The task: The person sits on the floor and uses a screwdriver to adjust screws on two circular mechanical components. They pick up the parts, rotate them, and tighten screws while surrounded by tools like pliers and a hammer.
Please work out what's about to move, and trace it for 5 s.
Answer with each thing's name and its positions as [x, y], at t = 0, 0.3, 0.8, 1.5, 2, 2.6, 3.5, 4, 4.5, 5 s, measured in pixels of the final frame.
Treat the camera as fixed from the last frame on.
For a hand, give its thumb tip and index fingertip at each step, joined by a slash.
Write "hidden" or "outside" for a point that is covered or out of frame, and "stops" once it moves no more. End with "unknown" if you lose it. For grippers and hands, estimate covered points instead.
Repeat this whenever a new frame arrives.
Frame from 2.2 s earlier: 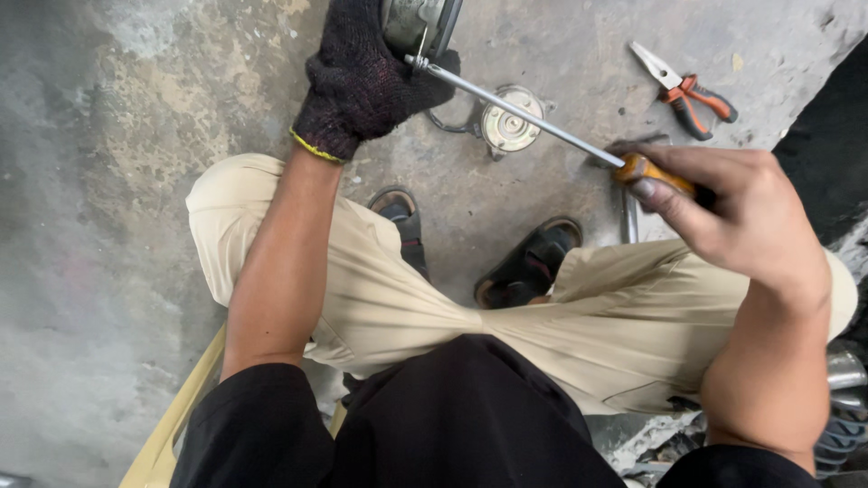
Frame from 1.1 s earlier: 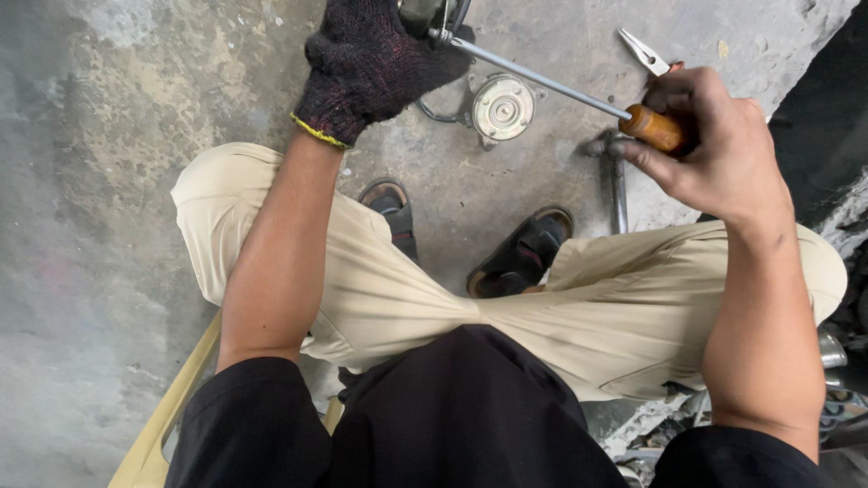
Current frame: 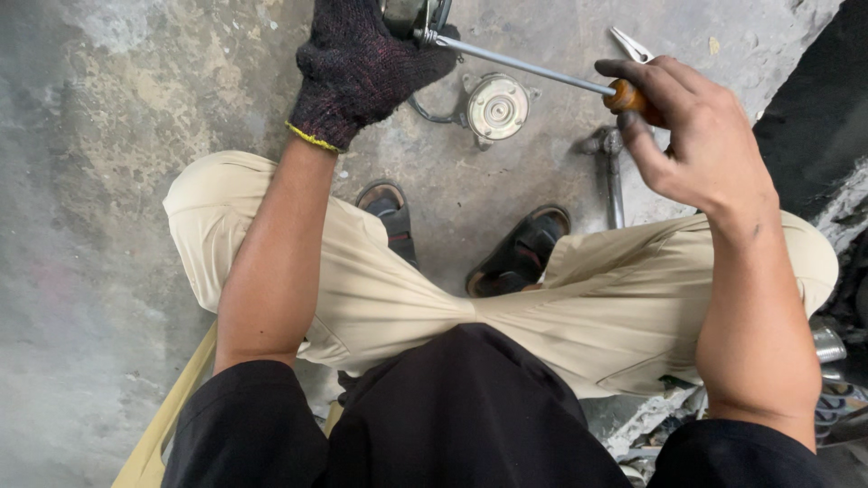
orange-handled screwdriver: [563, 79] [563, 80] [628, 33] [590, 31] [587, 25] [595, 37] [607, 27] [588, 8] outside outside
large round motor with dark cover: [412, 11] [411, 9] outside [422, 10] [424, 2] [412, 29] [437, 33] [433, 7] stops
left hand: [449, 53]/[418, 13] [449, 51]/[412, 14] [440, 72]/outside [436, 106]/outside [447, 101]/outside [433, 106]/outside [440, 94]/outside [450, 73]/outside [453, 72]/outside [451, 78]/outside
right hand: [624, 123]/[622, 66] [606, 123]/[636, 75] [659, 104]/[663, 56] [640, 120]/[629, 71] [639, 121]/[634, 52] [647, 116]/[655, 35] [645, 94]/[697, 49] [632, 74]/[667, 23] [622, 69]/[647, 19] [639, 51]/[671, 21]

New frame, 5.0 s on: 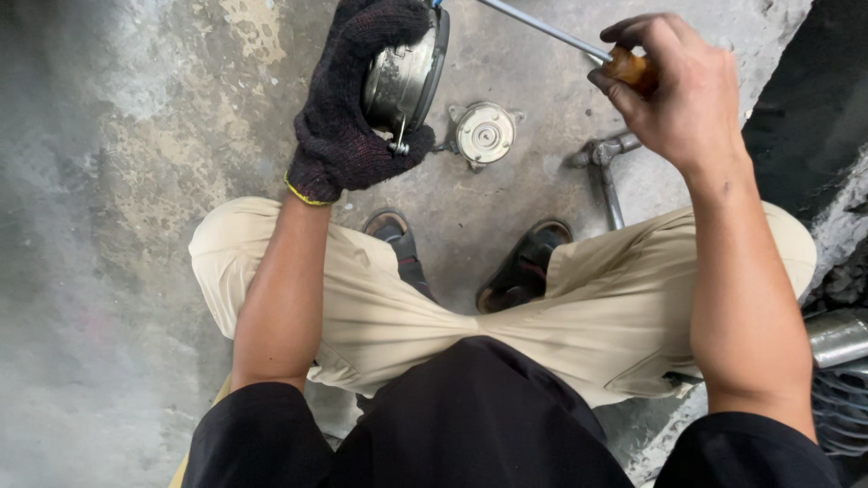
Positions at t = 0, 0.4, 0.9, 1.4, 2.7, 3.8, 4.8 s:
orange-handled screwdriver: [556, 33] [559, 36] [527, 88] [526, 104] [515, 131] [510, 127] [508, 125]
large round motor with dark cover: [406, 75] [408, 73] [334, 35] [345, 46] [362, 54] [382, 88] [382, 78]
left hand: [429, 125]/[410, 37] [435, 123]/[399, 29] [279, 72]/[285, 55] [284, 69]/[287, 53] [386, 94]/[318, 25] [355, 90]/[374, 78] [402, 82]/[399, 60]
right hand: [603, 79]/[626, 50] [602, 89]/[611, 54] [583, 125]/[570, 76] [587, 137]/[562, 90] [569, 165]/[550, 128] [581, 153]/[576, 119] [563, 144]/[565, 117]

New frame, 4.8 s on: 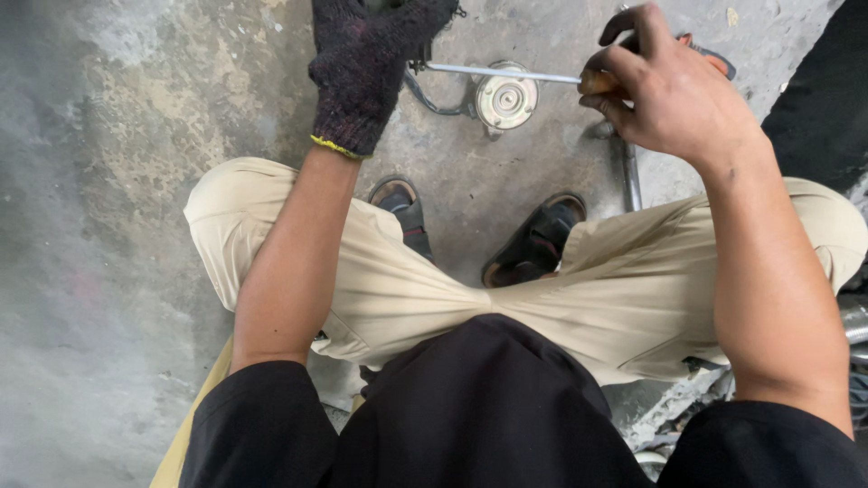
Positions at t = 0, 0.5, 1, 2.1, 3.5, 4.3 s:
orange-handled screwdriver: [536, 76] [538, 75] [537, 67] [608, 25] [562, 37] [563, 37]
large round motor with dark cover: [400, 14] [411, 21] [420, 27] [440, 16] outside outside
right hand: [595, 100]/[601, 69] [604, 85]/[595, 69] [621, 91]/[597, 55] [652, 62]/[676, 35] [615, 66]/[608, 34] [617, 64]/[613, 32]

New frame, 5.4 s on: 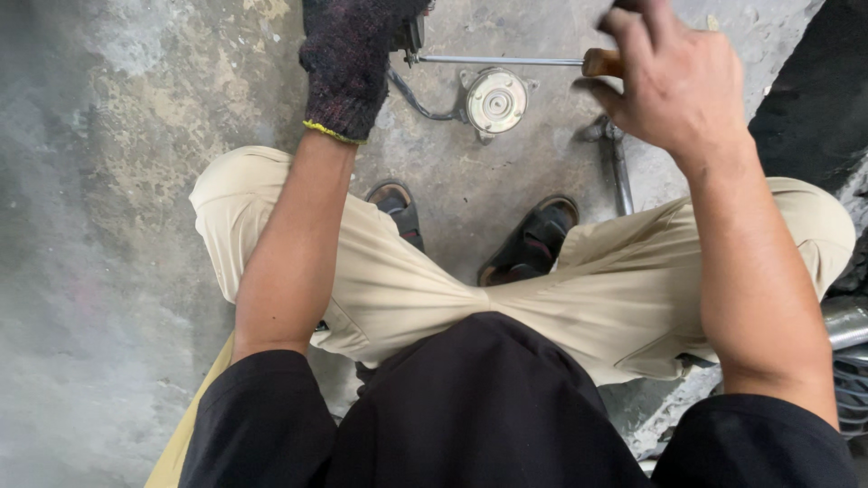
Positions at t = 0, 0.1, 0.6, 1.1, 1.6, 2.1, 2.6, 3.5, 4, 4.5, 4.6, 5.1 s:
orange-handled screwdriver: [540, 61] [540, 62] [550, 60] [548, 59] [548, 58] [550, 55] [549, 61] outside outside outside outside [590, 10]
large round motor with dark cover: [410, 22] [414, 27] [429, 26] [427, 27] [429, 28] [428, 29] [428, 27] [448, 32] [439, 34] [437, 31] [435, 27] [430, 31]
left hand: outside [400, 8]/[403, 2] [414, 7]/outside [425, 7]/[417, 3] [411, 10]/[413, 1] [426, 10]/[427, 7] [426, 11]/[431, 9] [439, 19]/[445, 2] [443, 24]/[452, 2] [463, 7]/outside [465, 5]/outside [447, 15]/[437, 3]
right hand: [591, 83]/[604, 31] [603, 74]/[630, 40] [598, 80]/[626, 43] [599, 76]/[618, 45] [606, 69]/[623, 46] [606, 67]/[612, 33] [610, 77]/[625, 44] [690, 28]/[710, 8] [703, 30]/[713, 12] [714, 7]/[724, 21] [711, 4]/[725, 18] [658, 51]/outside

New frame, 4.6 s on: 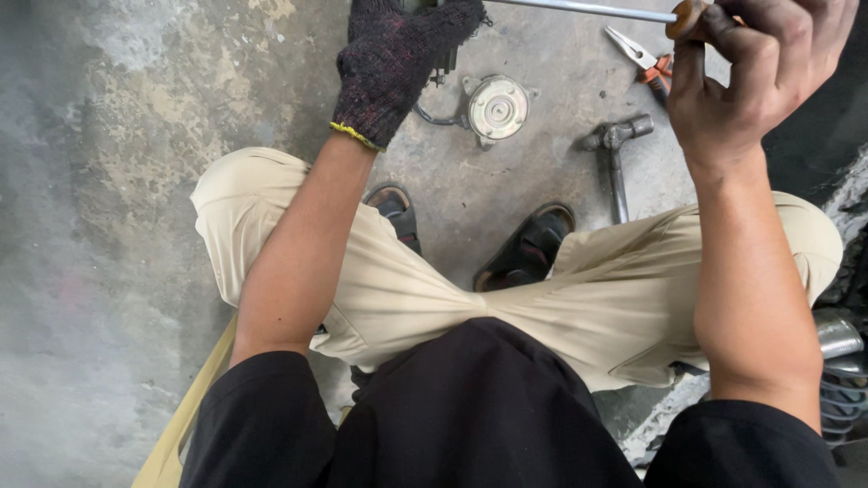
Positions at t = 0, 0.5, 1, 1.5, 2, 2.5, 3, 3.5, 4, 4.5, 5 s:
orange-handled screwdriver: [617, 12] [589, 27] [650, 11] [596, 15] [596, 38] [595, 32] [591, 37] outside outside outside outside
large round motor with dark cover: [437, 38] [432, 41] [444, 45] [423, 18] [428, 18] [428, 19] [431, 16] [430, 2] outside [405, 18] [414, 28]
left hand: [468, 17]/[442, 5] [449, 26]/[440, 14] [458, 29]/[454, 34] [468, 25]/[448, 40] [475, 37]/[444, 25] [475, 33]/[456, 30] [474, 34]/[447, 19] [468, 32]/[435, 1] [452, 73]/outside [448, 88]/outside [450, 92]/outside
right hand: [705, 27]/[718, 42] [654, 70]/[691, 20] [678, 55]/[701, 19] [669, 49]/[694, 12] [676, 39]/[679, 34] [662, 69]/[677, 41] [654, 68]/[684, 35] [694, 29]/[731, 2] [648, 22]/outside [637, 37]/[669, 8] [652, 34]/outside

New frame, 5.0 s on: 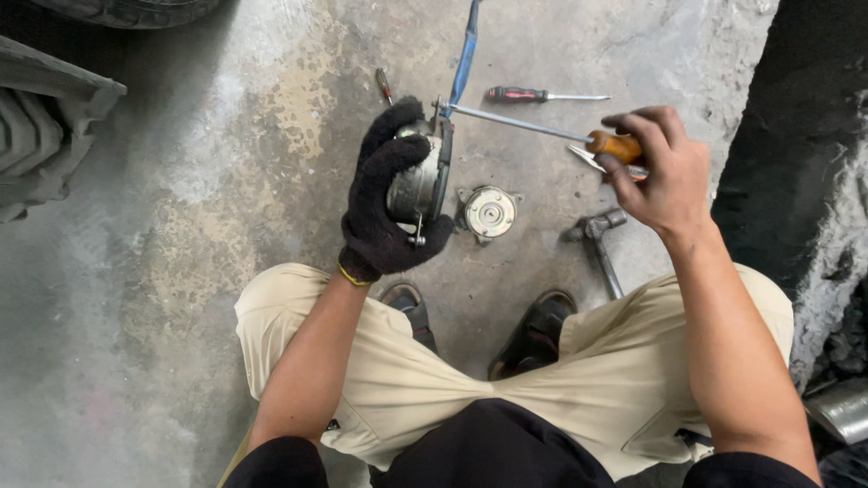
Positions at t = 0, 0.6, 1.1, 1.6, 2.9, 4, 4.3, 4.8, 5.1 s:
orange-handled screwdriver: [549, 130] [554, 135] [545, 132] [533, 131] [551, 122] [553, 135] [613, 121] [526, 174] [522, 175]
large round motor with dark cover: [419, 174] [425, 172] [420, 166] [407, 168] [422, 171] [417, 176] [380, 142] [357, 144] [367, 150]
left hand: [448, 211]/[421, 145] [451, 211]/[428, 147] [449, 205]/[422, 138] [441, 205]/[407, 140] [454, 208]/[425, 139] [447, 217]/[420, 144] [364, 180]/[351, 138] [309, 166]/[313, 145] [322, 168]/[315, 146]
right hand: [598, 158]/[621, 124] [602, 157]/[632, 128] [592, 160]/[622, 120] [568, 160]/[601, 125] [604, 152]/[616, 129] [626, 158]/[630, 149] [620, 144]/[627, 139] [594, 178]/[586, 167] [605, 186]/[591, 174]

